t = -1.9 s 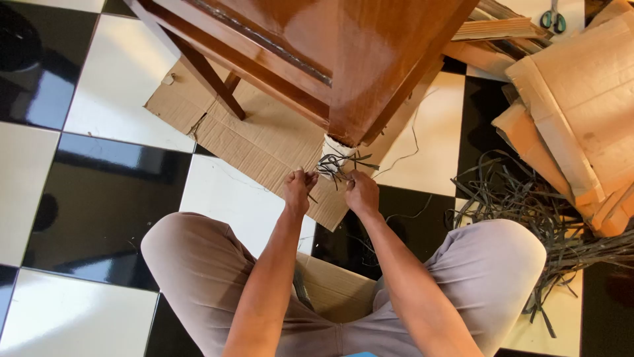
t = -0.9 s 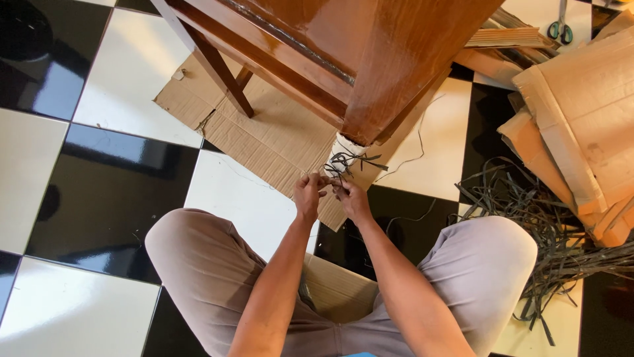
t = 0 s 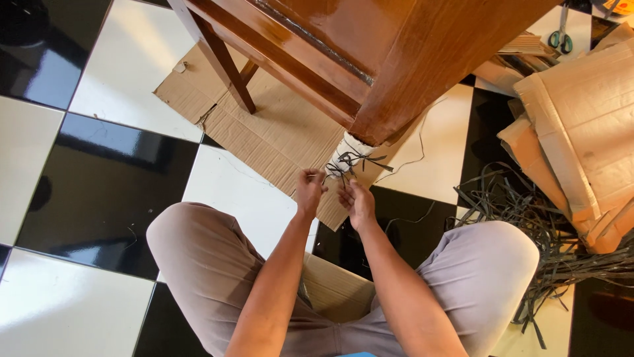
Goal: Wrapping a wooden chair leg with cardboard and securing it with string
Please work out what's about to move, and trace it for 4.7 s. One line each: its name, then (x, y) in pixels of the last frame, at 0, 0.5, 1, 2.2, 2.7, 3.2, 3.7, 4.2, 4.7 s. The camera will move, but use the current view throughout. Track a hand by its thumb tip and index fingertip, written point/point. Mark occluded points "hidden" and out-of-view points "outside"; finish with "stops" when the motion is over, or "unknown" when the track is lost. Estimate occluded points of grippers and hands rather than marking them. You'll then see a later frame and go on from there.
left hand: (324, 170)/(318, 172) (329, 185)/(325, 176) (322, 178)/(322, 179) (332, 182)/(330, 185) (330, 179)/(330, 181) (337, 180)/(336, 183) (332, 188)/(333, 182) (331, 186)/(332, 182) (326, 170)/(325, 172)
right hand: (353, 180)/(351, 182) (340, 187)/(342, 187) (347, 187)/(348, 187) (337, 184)/(336, 179) (336, 186)/(334, 190) (340, 183)/(340, 182) (337, 187)/(333, 182) (335, 188)/(333, 184) (346, 188)/(347, 186)

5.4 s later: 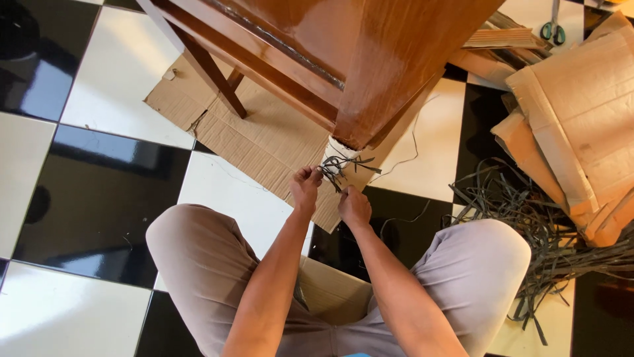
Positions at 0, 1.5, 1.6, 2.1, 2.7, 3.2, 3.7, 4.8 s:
wooden chair: (325, 58) (325, 58) (325, 58) (318, 25) (332, 19) (326, 23) (291, 11) (315, 11)
left hand: (319, 167)/(318, 170) (272, 115)/(273, 114) (273, 110)/(271, 104) (185, 34)/(180, 23) outside outside/(167, 13) (146, 44)/(170, 63) (208, 105)/(230, 103)
right hand: (346, 196)/(344, 195) (399, 154)/(400, 128) (378, 146)/(384, 108) (362, 121)/(371, 106) (381, 116)/(383, 93) (403, 119)/(402, 101) (444, 47)/(455, 33) (422, 50)/(450, 13)

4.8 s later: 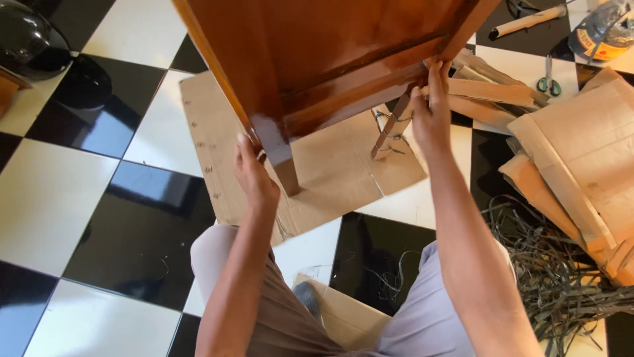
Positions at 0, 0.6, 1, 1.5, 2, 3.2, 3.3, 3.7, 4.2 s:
wooden chair: (327, 64) (327, 65) (307, 61) (290, 78) stops
bunch of long cardboard strips: (485, 97) (485, 97) (485, 97) (485, 97) (485, 97) (476, 99) (475, 105) (481, 147) (490, 157)
left hand: (242, 138)/(259, 137) (326, 164)/(325, 145) (329, 164)/(321, 138) (373, 208)/(358, 193) (390, 196)/(385, 182) (416, 189)/(403, 165) stops
right hand: (416, 90)/(436, 61) (446, 47)/(456, 14) (425, 81)/(416, 61) (447, 176)/(443, 172) (453, 194)/(448, 189) (463, 122)/(465, 110) (464, 128)/(464, 118) (471, 173)/(465, 163) (463, 148)/(465, 139)

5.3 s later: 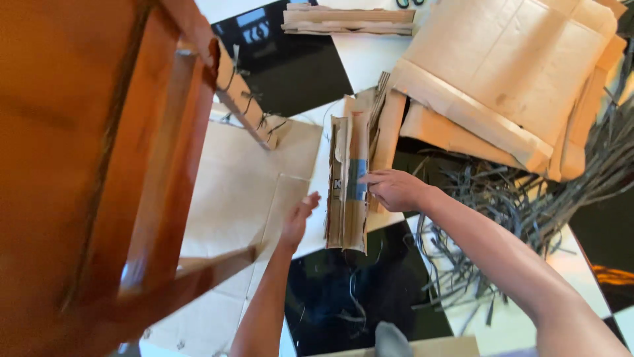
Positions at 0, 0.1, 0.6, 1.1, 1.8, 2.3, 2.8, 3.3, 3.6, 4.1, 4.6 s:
folded cardboard pieces with dark tape: (349, 181) (348, 193) (345, 195) (344, 198) (343, 193) (334, 189) (344, 218) stops
curved brown cardboard piece: hidden hidden (338, 197) (338, 210) (361, 214) (380, 196) (316, 246) (221, 261) (213, 246) (211, 249) (209, 250)
left hand: (307, 199)/(316, 193) (324, 223)/(323, 208) (332, 258)/(328, 246) (324, 258)/(321, 248) (325, 244)/(322, 235) (317, 244)/(313, 233) (306, 256)/(283, 229) (238, 267)/(205, 252) (224, 256)/(195, 251) (232, 246)/(200, 232) (227, 247)/(206, 238)
right hand: (372, 195)/(376, 194) (374, 205)/(377, 205) (348, 231)/(361, 229) (348, 243)/(348, 239) (373, 257)/(376, 250) (402, 241)/(407, 228) (349, 242)/(342, 234) (206, 234)/(219, 219) (213, 232)/(225, 210) (187, 274)/(192, 223) (193, 276)/(194, 232)

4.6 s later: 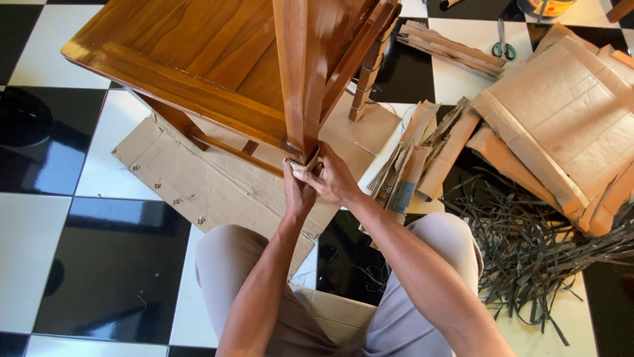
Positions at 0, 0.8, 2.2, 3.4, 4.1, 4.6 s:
black string: hidden hidden (438, 238) (370, 201) (375, 224) (374, 159)
left hand: (315, 172)/(303, 158) (332, 182)/(287, 165) (373, 248)/(372, 240) (376, 214)/(378, 211) (375, 235)/(376, 229) (358, 212)/(357, 197)
right hand: (298, 175)/(308, 145) (350, 195)/(361, 169) (431, 257)/(433, 255) (369, 251)/(374, 237) (379, 212)/(376, 207) (383, 171)/(375, 167)

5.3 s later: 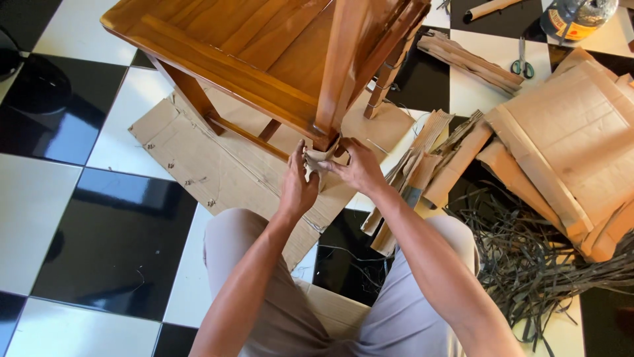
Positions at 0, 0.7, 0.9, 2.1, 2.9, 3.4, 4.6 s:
black string: (327, 159) (338, 133) (339, 132) (306, 150) (306, 149) (299, 147) (318, 159)
left hand: (314, 176)/(301, 140) (311, 156)/(303, 133) (314, 156)/(311, 127) (303, 160)/(305, 151) (303, 151)/(307, 153) (303, 149)/(307, 152) (327, 173)/(327, 174)
right hand: (322, 163)/(337, 151) (318, 161)/(336, 143) (319, 161)/(333, 132) (313, 166)/(321, 137) (311, 158)/(327, 138) (309, 158)/(326, 133) (327, 159)/(336, 141)

